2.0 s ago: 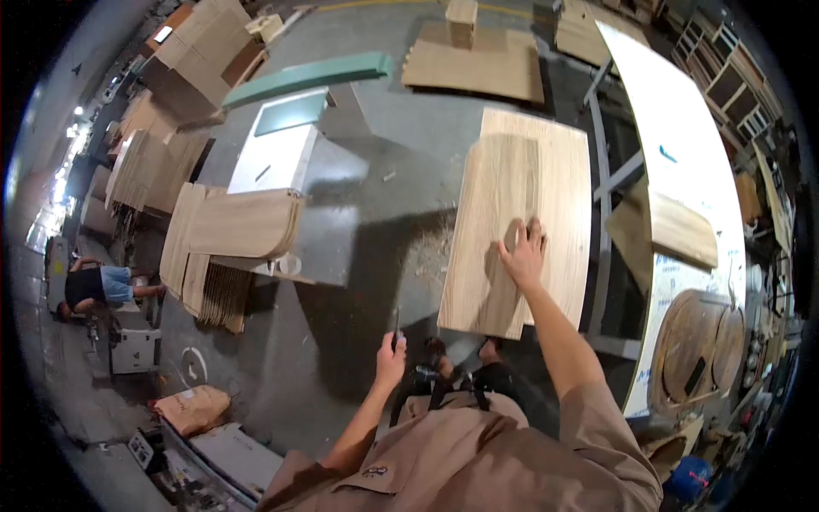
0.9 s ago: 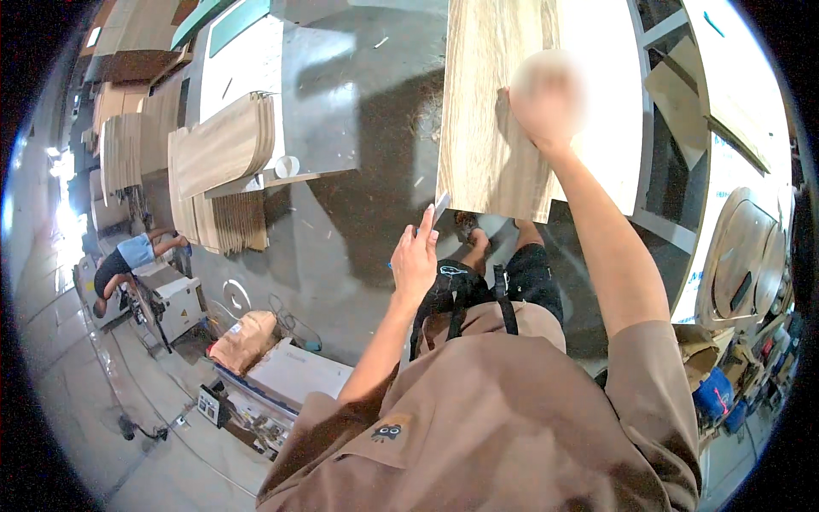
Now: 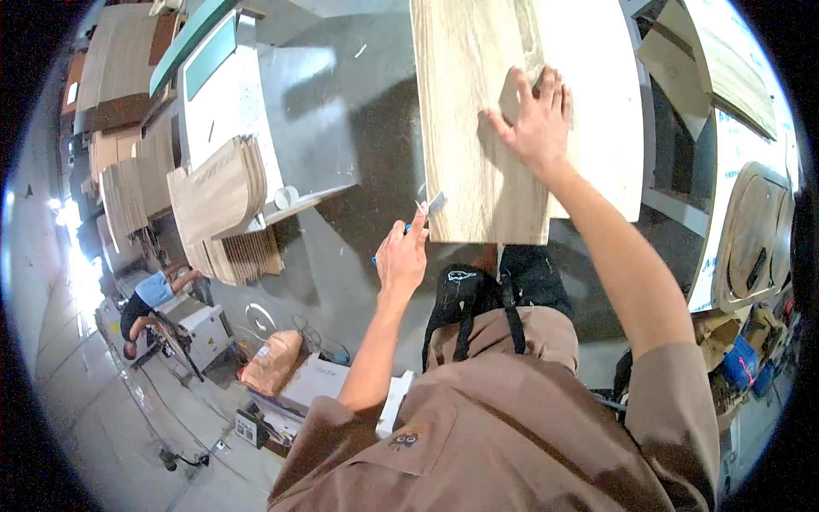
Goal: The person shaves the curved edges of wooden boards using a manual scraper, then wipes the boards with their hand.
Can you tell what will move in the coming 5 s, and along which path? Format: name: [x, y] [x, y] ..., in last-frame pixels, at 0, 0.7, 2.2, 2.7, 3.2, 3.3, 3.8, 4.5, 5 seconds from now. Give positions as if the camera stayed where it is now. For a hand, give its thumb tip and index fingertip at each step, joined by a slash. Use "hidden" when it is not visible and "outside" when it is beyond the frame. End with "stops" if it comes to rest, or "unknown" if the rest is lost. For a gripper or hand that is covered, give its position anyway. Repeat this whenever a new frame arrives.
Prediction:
blue utility knife scraper: [417, 220] [406, 86] [391, 132] [376, 121] [384, 55] [386, 32] [349, 113] [416, 84] [444, 143]
wooden board with rounded corner: [484, 115] [481, 77] [517, 118] [505, 109] [509, 118] [509, 115] [506, 127] [527, 122] [502, 122]
left hand: [424, 232]/[421, 207] [406, 95]/[407, 74] [400, 140]/[390, 121] [384, 133]/[379, 108] [380, 64]/[397, 44] [392, 35]/[407, 18] [362, 107]/[361, 119] [431, 81]/[419, 82] [464, 145]/[447, 144]
right hand: [490, 108]/[519, 65] [489, 113]/[518, 73] [488, 78]/[513, 50] [485, 78]/[508, 51] [484, 86]/[510, 59] [482, 84]/[508, 56] [491, 94]/[515, 64] [593, 196]/[629, 167] [538, 193]/[573, 168]

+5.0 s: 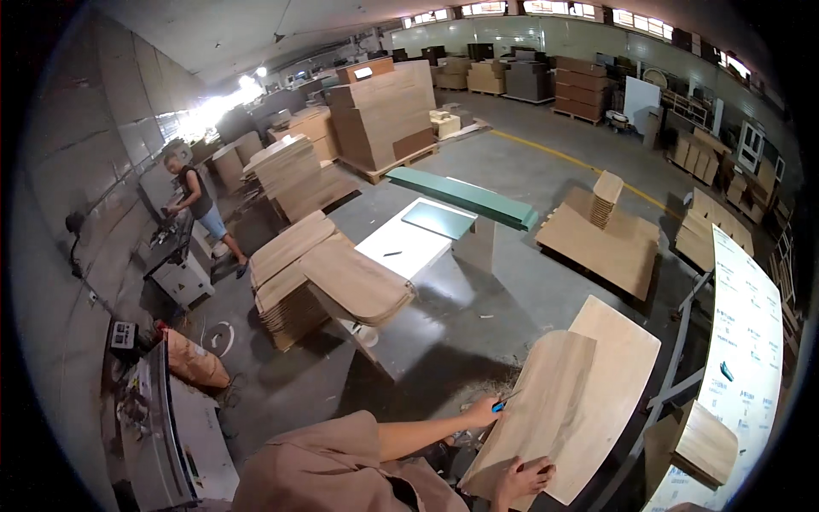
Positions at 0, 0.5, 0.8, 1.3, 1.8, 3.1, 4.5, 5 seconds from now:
blue utility knife scraper: [500, 404] [504, 394] [478, 389] [545, 324] [436, 420] [411, 465] [450, 413] [459, 408]
wooden board with rounded corner: [537, 416] [539, 414] [541, 405] [542, 398] [535, 399] [536, 428] [536, 433] [548, 434]
left hand: [509, 413]/[499, 407] [511, 394]/[509, 393] [485, 379]/[483, 384] [554, 325]/[566, 321] [436, 439]/[457, 451] [421, 468]/[408, 453] [463, 418]/[458, 420] [472, 410]/[471, 409]
right hand: [521, 463]/[551, 461] [527, 440]/[554, 435] [530, 424]/[552, 404] [523, 421]/[546, 403] [523, 416]/[545, 398] [532, 442]/[541, 413] [588, 509]/[583, 511] [592, 510]/[583, 511]

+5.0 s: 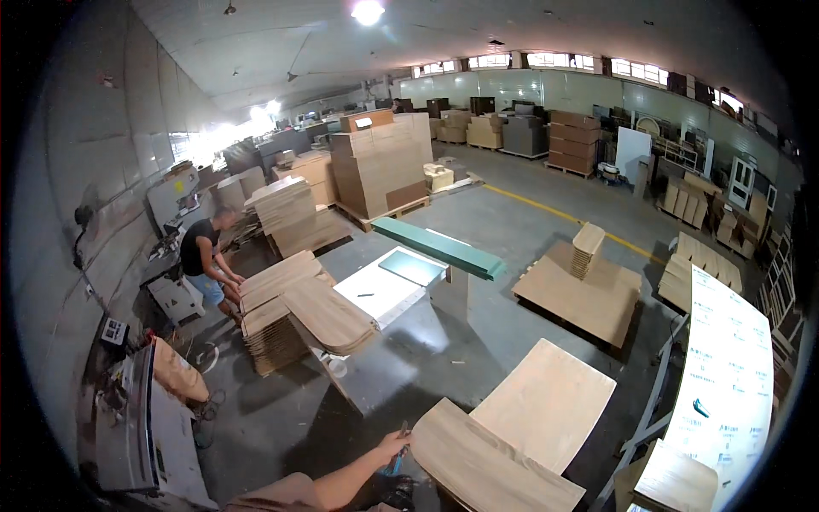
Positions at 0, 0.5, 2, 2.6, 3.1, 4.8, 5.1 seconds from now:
blue utility knife scraper: [403, 433] [401, 432] [396, 436] [397, 440] [396, 438] [372, 440] [387, 432]
wooden board with rounded corner: [493, 466] [488, 467] [476, 456] [478, 459] [482, 461] [484, 462] [477, 459]
right hand: outside outside [467, 447]/[495, 435] [467, 448]/[493, 435] [471, 453]/[495, 434] [485, 439]/[503, 424] [481, 446]/[502, 432]

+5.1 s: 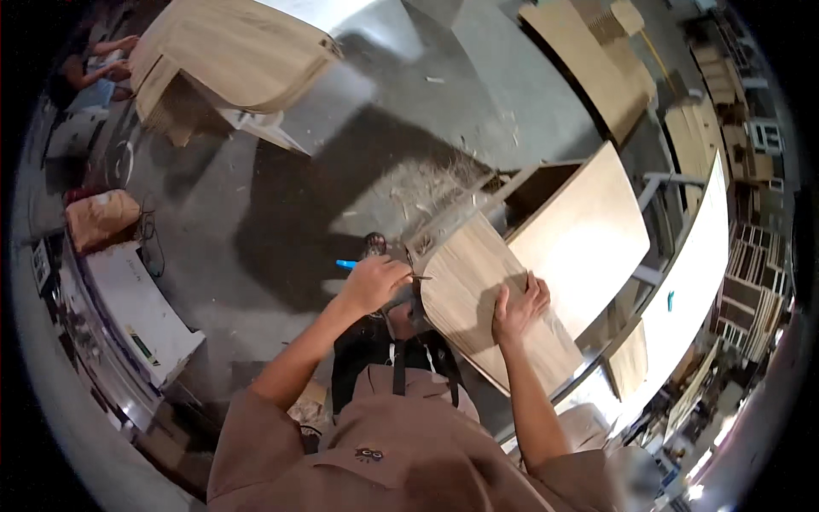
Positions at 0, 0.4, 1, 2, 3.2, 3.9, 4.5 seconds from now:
blue utility knife scraper: [374, 269] [388, 243] [379, 243] [384, 307] [487, 154] [541, 152] [426, 248]
wooden board with rounded corner: [496, 307] [492, 311] [492, 308] [492, 307] [498, 269] [508, 268] [507, 273]
left hand: [408, 282]/[405, 275] [424, 260]/[425, 256] [409, 259]/[402, 256] [406, 324]/[432, 319] [505, 163]/[504, 147] [542, 155]/[563, 156] [429, 258]/[466, 268]

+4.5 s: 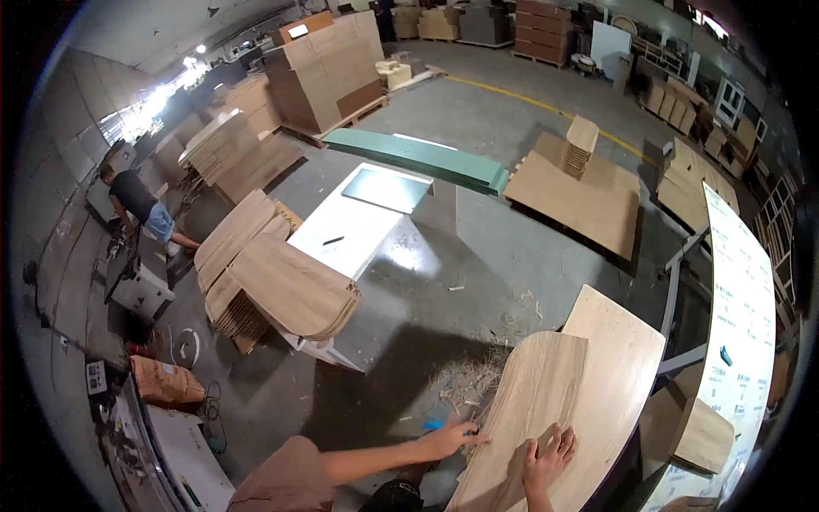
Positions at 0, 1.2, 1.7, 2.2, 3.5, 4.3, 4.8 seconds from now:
blue utility knife scraper: [454, 429] [393, 481] [372, 473] [378, 494] [653, 430] outside outside
wooden board with rounded corner: [527, 429] [504, 474] [483, 472] [483, 468] [703, 447] [707, 441] [707, 441]
left hand: [459, 436]/[491, 436] [406, 475]/[408, 477] [392, 467]/[394, 469] [389, 493]/[383, 484] [662, 431]/[656, 421] [599, 485]/[594, 489] outside
right hand: [533, 445]/[557, 428] [491, 498]/[520, 487] [477, 511]/[471, 505] [504, 483]/[495, 485] [683, 465]/[671, 474] [681, 471]/[682, 473] [534, 507]/[544, 499]

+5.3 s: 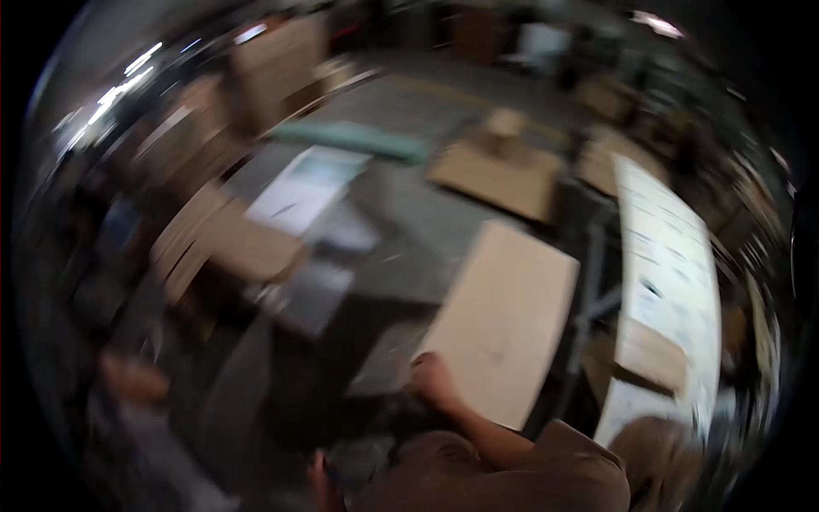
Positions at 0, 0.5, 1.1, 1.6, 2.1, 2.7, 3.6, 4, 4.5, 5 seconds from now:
blue utility knife scraper: [328, 471] [295, 393] [249, 314] [213, 282] [205, 271] [243, 260] [369, 341] [364, 342] [355, 341] [363, 340]
wooden board with rounded corner: [250, 246] [250, 246] [245, 249] [245, 250] [249, 245] [306, 259] [467, 354] stops
left hand: [316, 451]/[322, 458] [302, 383]/[304, 388] [241, 294]/[247, 297] [205, 265]/[212, 274] [201, 253]/[201, 257] [246, 243]/[242, 243] [384, 338]/[373, 330] [374, 343]/[363, 334] [357, 350]/[352, 355] [367, 344]/[358, 344]
right hand: [415, 373]/[417, 368] [331, 310]/[333, 308] [286, 269]/[287, 274] [277, 261]/[282, 265] [280, 250]/[285, 255] [358, 306]/[366, 299] [534, 393]/[539, 389] [538, 384]/[557, 382] [458, 330]/[479, 313] [460, 325]/[481, 310]

